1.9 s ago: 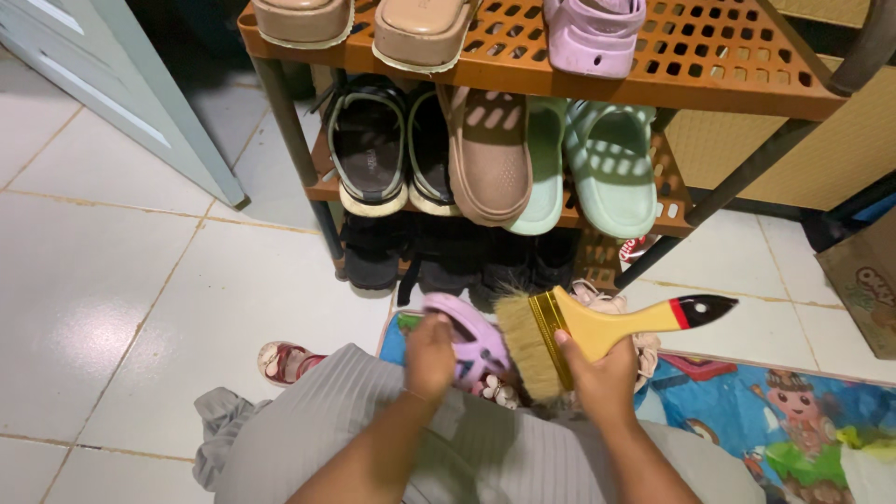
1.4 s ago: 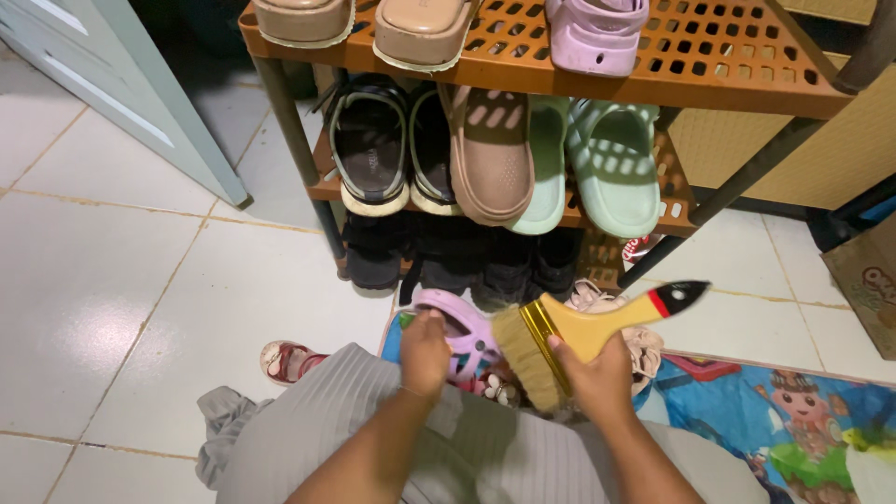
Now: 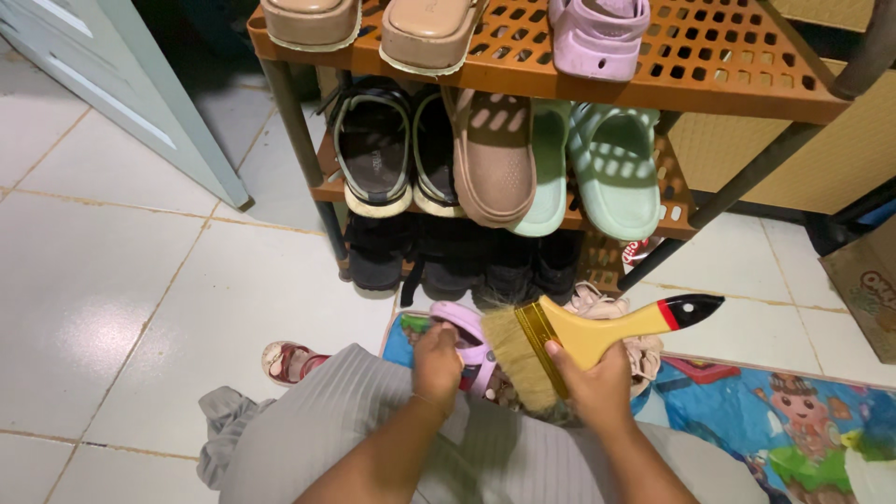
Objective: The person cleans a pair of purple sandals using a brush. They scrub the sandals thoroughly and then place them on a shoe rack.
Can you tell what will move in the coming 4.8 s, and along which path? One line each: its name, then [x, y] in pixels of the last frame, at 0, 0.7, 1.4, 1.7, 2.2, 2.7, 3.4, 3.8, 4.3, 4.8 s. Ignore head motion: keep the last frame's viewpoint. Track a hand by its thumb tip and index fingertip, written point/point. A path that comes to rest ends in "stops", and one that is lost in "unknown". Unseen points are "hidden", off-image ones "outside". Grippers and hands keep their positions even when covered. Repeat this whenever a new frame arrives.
purple sandal with cartoon charm: [466, 346] [472, 334] [468, 332] [470, 327] [457, 326] [461, 326] [453, 324] [470, 327] [493, 355] [493, 342]
wide yellow paintbrush: [581, 340] [598, 331] [617, 336] [574, 339] [574, 344] [575, 343] [581, 344] [575, 339] [600, 335] [569, 354]
left hand: [449, 327]/[458, 341] [448, 319]/[458, 330] [435, 322]/[449, 324] [460, 327]/[462, 332] [474, 345]/[482, 331] [467, 337]/[471, 326] [443, 318]/[454, 316] [486, 342]/[469, 320] [492, 398]/[484, 347] [493, 385]/[471, 331]
right hand: [553, 343]/[570, 324] [571, 334]/[596, 312] [591, 336]/[613, 321] [549, 351]/[572, 346] [543, 351]/[558, 335] [545, 346]/[562, 336] [550, 349]/[563, 338] [551, 345]/[587, 353] [572, 339]/[595, 321] [551, 357]/[563, 332]

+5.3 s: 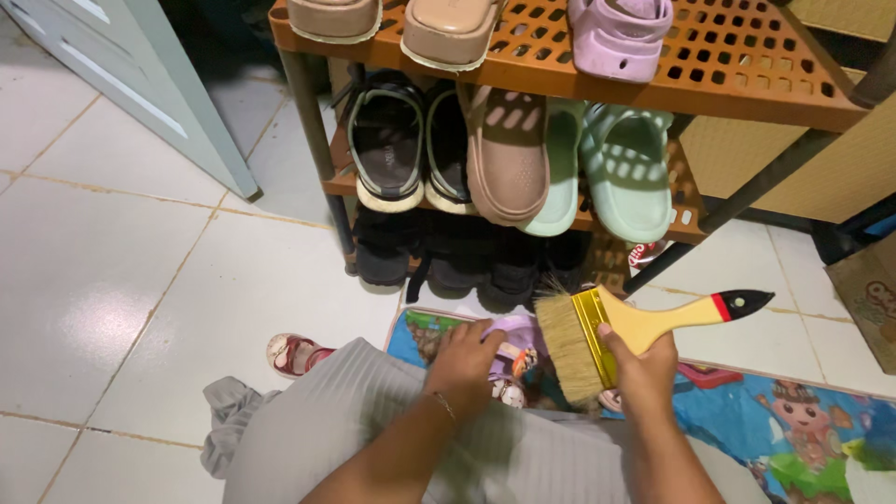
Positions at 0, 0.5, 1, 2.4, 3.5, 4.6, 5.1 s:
purple sandal with cartoon charm: [514, 347] [518, 350] [504, 331] [490, 322] [484, 326] [507, 282] outside
wide yellow paintbrush: [633, 330] [625, 332] [611, 342] [623, 337] [589, 335] [614, 317] [681, 344]
left hand: [485, 372]/[503, 333] [492, 381]/[515, 336] [505, 369]/[477, 306] [489, 341]/[480, 339] [498, 346]/[488, 358] [475, 277]/[474, 276] outside
right hand: [606, 325]/[631, 310] [597, 332]/[622, 317] [588, 346]/[605, 330] [599, 337]/[619, 319] [566, 340]/[587, 324] [598, 330]/[616, 307] [689, 325]/[721, 309]

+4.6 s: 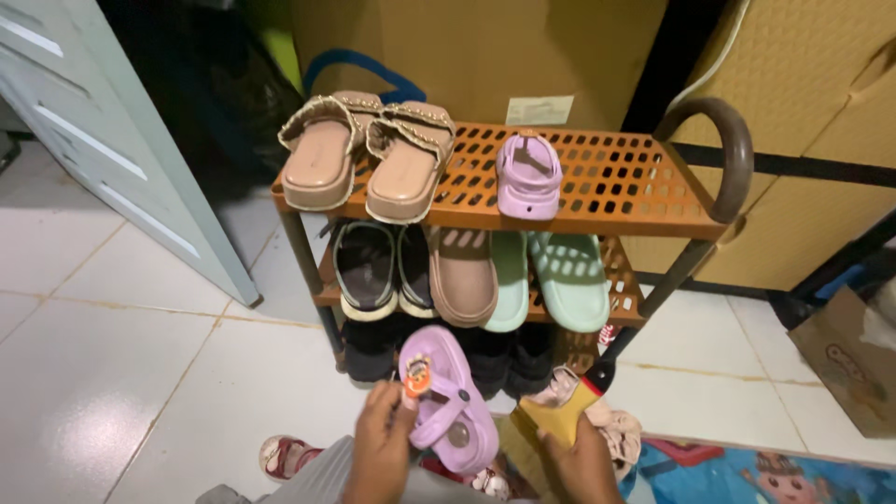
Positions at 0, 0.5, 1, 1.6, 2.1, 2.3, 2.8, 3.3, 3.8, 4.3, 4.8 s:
purple sandal with cartoon charm: [445, 399] [463, 151] [471, 163] [484, 161] [500, 157] [468, 169] stops
wide yellow paintbrush: [557, 417] [627, 437] [609, 430] [608, 430] [609, 434] [606, 438] [628, 438] [650, 453] [676, 467] stops
red child's sandal with white flower: [479, 482] [479, 482] [479, 482] [479, 482] [479, 482] [479, 482] [479, 482] [479, 482] [458, 500] [430, 454] [446, 452]
left hand: [414, 399]/[415, 397] [422, 127]/[417, 123] [440, 143]/[435, 141] [486, 120]/[484, 102] [493, 156]/[498, 127] [558, 188]/[571, 141] [594, 213]/[601, 150] [484, 445]/[482, 438] outside/[474, 485] [450, 460]/[452, 444] [597, 431]/[581, 398]
right hand: [543, 431]/[559, 406] [630, 417]/[657, 400] [623, 414]/[664, 397] [611, 414]/[618, 398] [614, 415]/[608, 407] [614, 419]/[615, 410] [636, 424]/[627, 416] [660, 441]/[660, 432] [689, 458]/[676, 445] stops

